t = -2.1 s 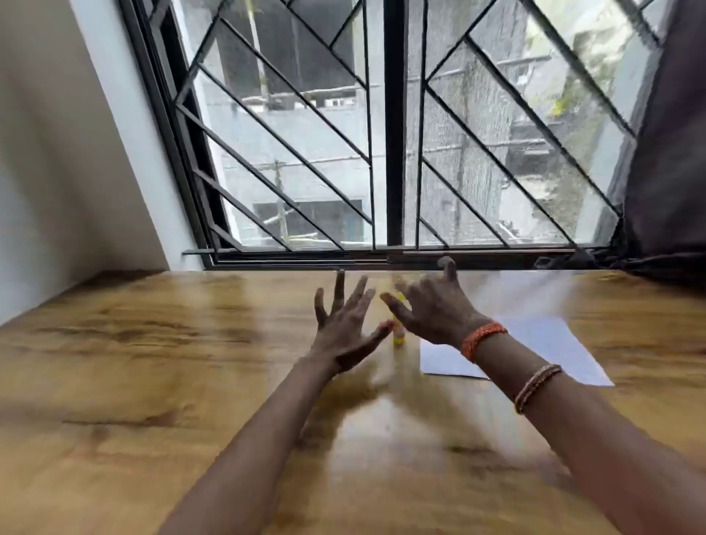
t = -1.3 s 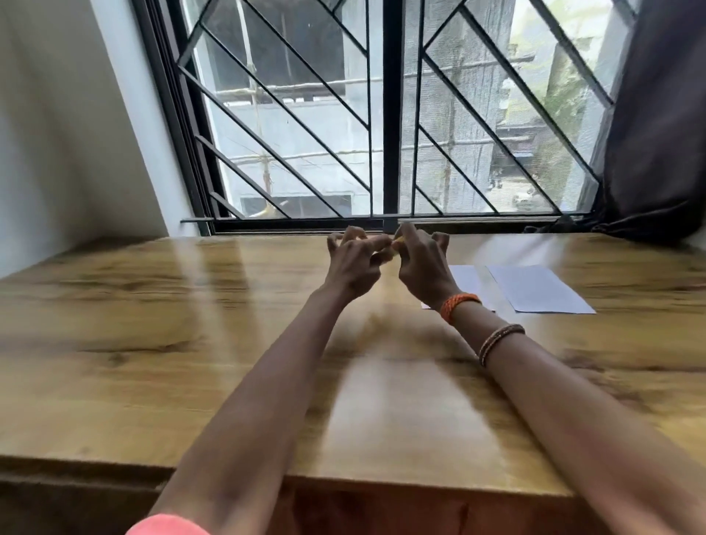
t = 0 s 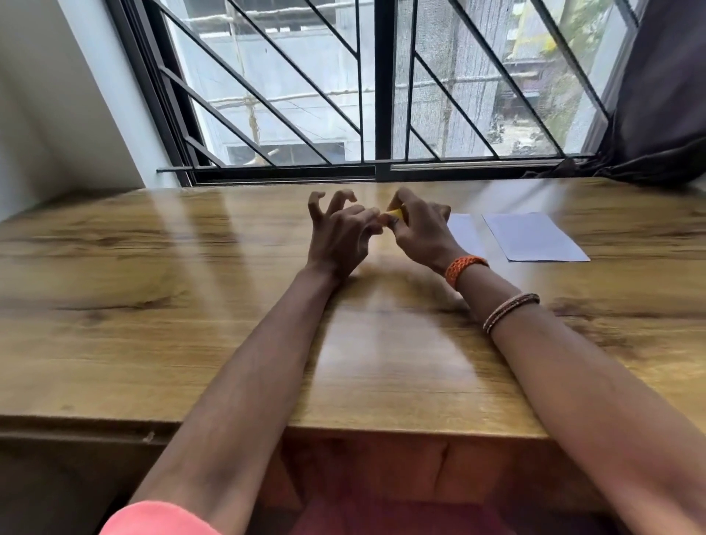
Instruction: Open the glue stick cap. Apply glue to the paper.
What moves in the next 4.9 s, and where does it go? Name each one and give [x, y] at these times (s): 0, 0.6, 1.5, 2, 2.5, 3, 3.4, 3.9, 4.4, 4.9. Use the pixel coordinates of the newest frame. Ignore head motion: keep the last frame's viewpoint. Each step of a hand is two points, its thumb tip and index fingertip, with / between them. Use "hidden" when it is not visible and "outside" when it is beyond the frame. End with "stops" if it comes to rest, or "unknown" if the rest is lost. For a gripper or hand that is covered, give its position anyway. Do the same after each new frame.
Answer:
white glue stick with yellow base: [378, 220] [375, 216] [370, 214] [366, 212] [343, 208] [303, 202] [305, 200] [327, 196] [396, 199] [404, 190]
yellow glue stick cap: [395, 215] [392, 210] [383, 211] [385, 205] [389, 191] [333, 219] [322, 241] [329, 244] stops
left hand: [373, 227]/[375, 221] [371, 222]/[377, 215] [366, 219]/[374, 210] [364, 220]/[370, 211] [342, 209]/[344, 207] [300, 195]/[299, 197] [304, 187]/[306, 202] [326, 182]/[335, 201] [390, 180]/[397, 199] [400, 178]/[419, 192]
right hand: [386, 214]/[392, 210] [386, 213]/[386, 205] [390, 217]/[384, 210] [385, 210]/[388, 201] [396, 204]/[393, 187] [327, 222]/[339, 213] [322, 242]/[327, 234] [344, 211]/[339, 190] [420, 202]/[394, 178] [419, 203]/[428, 197]

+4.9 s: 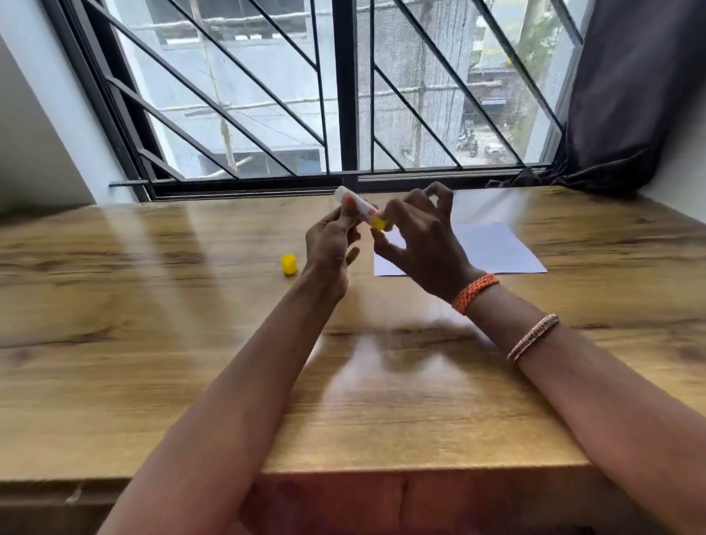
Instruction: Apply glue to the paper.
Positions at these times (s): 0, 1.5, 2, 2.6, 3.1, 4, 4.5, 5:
left hand: [356, 196]/[374, 211] [358, 196]/[370, 201] [356, 199]/[367, 201] [357, 199]/[367, 201] [366, 201]/[383, 203] [359, 200]/[371, 202] stops
right hand: [375, 221]/[384, 215] [381, 209]/[397, 206] [379, 228]/[385, 197] [378, 217]/[384, 203] [408, 200]/[393, 211] [377, 215]/[385, 230] [378, 221]/[391, 211] [369, 217]/[384, 207]

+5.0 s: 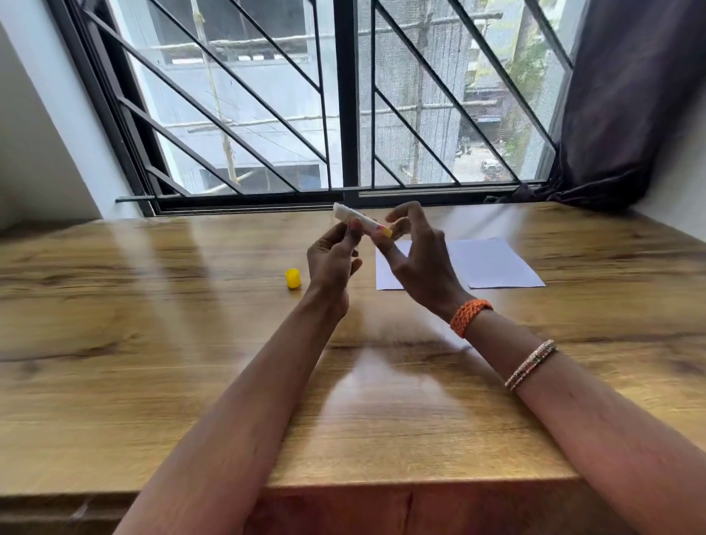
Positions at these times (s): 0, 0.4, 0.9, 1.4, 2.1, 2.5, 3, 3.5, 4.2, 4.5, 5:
right hand: [372, 233]/[387, 223] [384, 233]/[387, 233] [371, 247]/[390, 225] [389, 224]/[395, 228] [375, 231]/[380, 233] [377, 229]/[380, 220] [371, 235]/[382, 222] [378, 229]/[389, 225] [386, 221]/[379, 236] [372, 239]/[387, 219] [382, 220]/[387, 222]

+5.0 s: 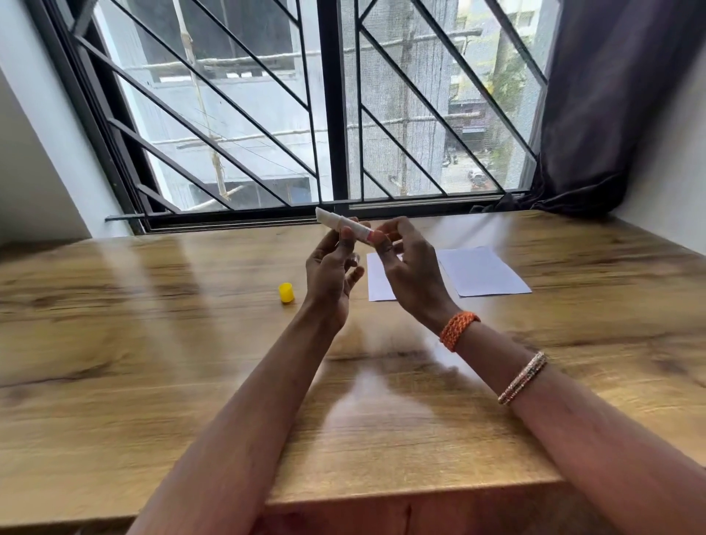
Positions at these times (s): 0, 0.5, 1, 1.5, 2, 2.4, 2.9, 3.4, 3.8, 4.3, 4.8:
white glue stick with yellow base: [351, 227] [351, 228] [350, 227] [381, 239] [452, 229] [473, 234] [431, 238] [402, 257] [407, 266] [392, 271] [361, 276]
small white paper sheet: [406, 276] [406, 276] [406, 276] [406, 276] [406, 276] [405, 278] [387, 297] [389, 319] [384, 327] [383, 343] [385, 340]
left hand: [352, 228]/[362, 226] [352, 228]/[360, 227] [353, 229]/[361, 229] [387, 240]/[384, 235] [369, 264]/[370, 258] [417, 271]/[400, 273] [388, 294]/[383, 293] [369, 326]/[395, 305] [360, 320]/[375, 310] [352, 334]/[362, 319] [344, 329]/[357, 311]
right hand: [371, 233]/[377, 235] [374, 242]/[377, 242] [372, 245]/[374, 240] [384, 219]/[360, 241] [439, 223]/[442, 223] [475, 209]/[446, 237] [417, 234]/[416, 245] [382, 249]/[383, 266] [386, 262]/[392, 270] [373, 280]/[376, 270] [353, 294]/[353, 287]

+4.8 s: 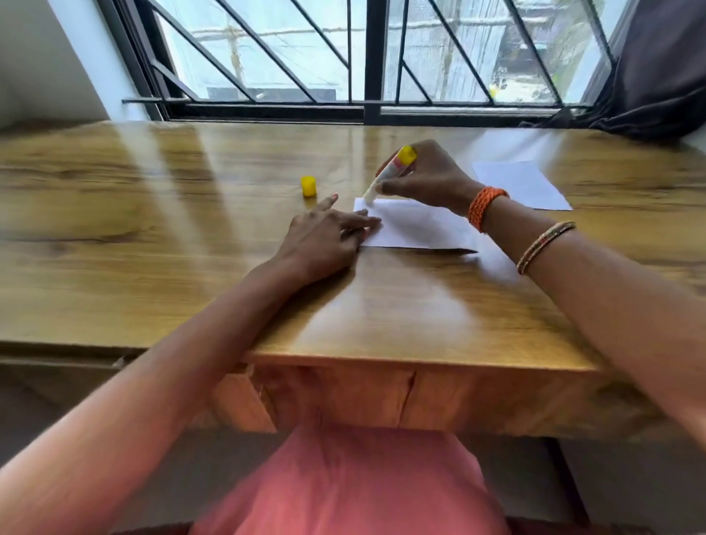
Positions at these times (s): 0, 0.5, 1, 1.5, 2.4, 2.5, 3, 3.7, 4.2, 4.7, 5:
white glue stick with yellow base: [389, 173] [381, 168] [384, 170] [378, 169] [406, 171] [411, 172] [437, 174] [478, 177] [491, 178] stops
small white paper sheet: [411, 225] [413, 221] [414, 222] [411, 221] [416, 222] [418, 222] [421, 219] [424, 220] [429, 221] [423, 219] [413, 220]
left hand: [366, 223]/[381, 208] [364, 226]/[382, 210] [365, 225]/[381, 210] [361, 226]/[377, 210] [360, 229]/[378, 213] [360, 229]/[379, 213] [359, 229]/[379, 212] [358, 230]/[378, 213] [366, 231]/[379, 218] [422, 217]/[439, 203] [426, 223]/[437, 211]
right hand: [379, 191]/[379, 185] [374, 186]/[370, 173] [378, 186]/[373, 173] [372, 185]/[367, 173] [393, 187]/[392, 178] [396, 188]/[396, 179] [426, 187]/[423, 178] [466, 189]/[463, 180] [479, 192]/[476, 182] [471, 186]/[470, 179] [471, 186]/[469, 182]

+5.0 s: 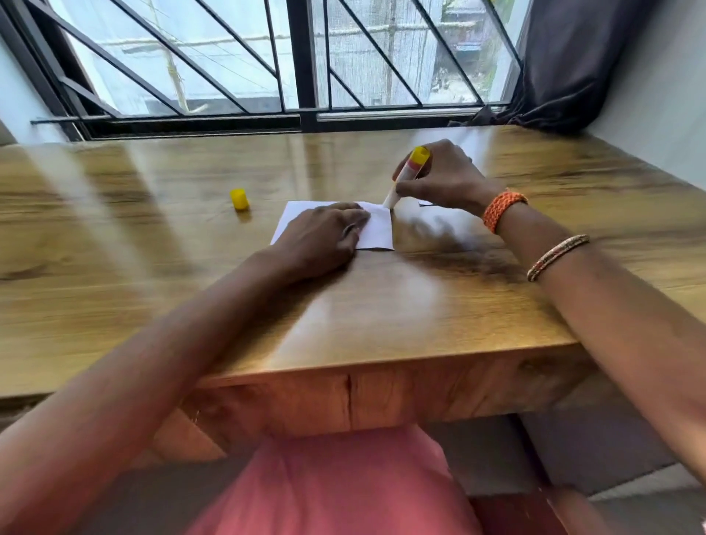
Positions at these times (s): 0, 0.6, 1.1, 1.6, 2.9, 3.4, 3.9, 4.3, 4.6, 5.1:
white glue stick with yellow base: [407, 176] [404, 174] [407, 183] [407, 196] [412, 159] [403, 166] [393, 157] [393, 148] [387, 160] [387, 169]
small white paper sheet: [333, 225] [333, 224] [333, 225] [334, 225] [337, 227] [319, 243] [336, 225] stops
left hand: [356, 226]/[368, 213] [366, 221]/[374, 213] [363, 220]/[378, 208] [359, 224]/[376, 206] [337, 224]/[339, 225] [307, 232]/[346, 207] [353, 225]/[355, 205] [360, 209]/[353, 191] [342, 196]/[352, 178] [354, 225]/[353, 204]
right hand: [395, 187]/[394, 183] [392, 184]/[392, 180] [393, 196]/[392, 192] [393, 209]/[393, 206] [404, 163]/[403, 162] [393, 168]/[395, 167] [375, 158]/[385, 170] [376, 156]/[385, 152] [374, 171]/[380, 165] [376, 173]/[380, 168]

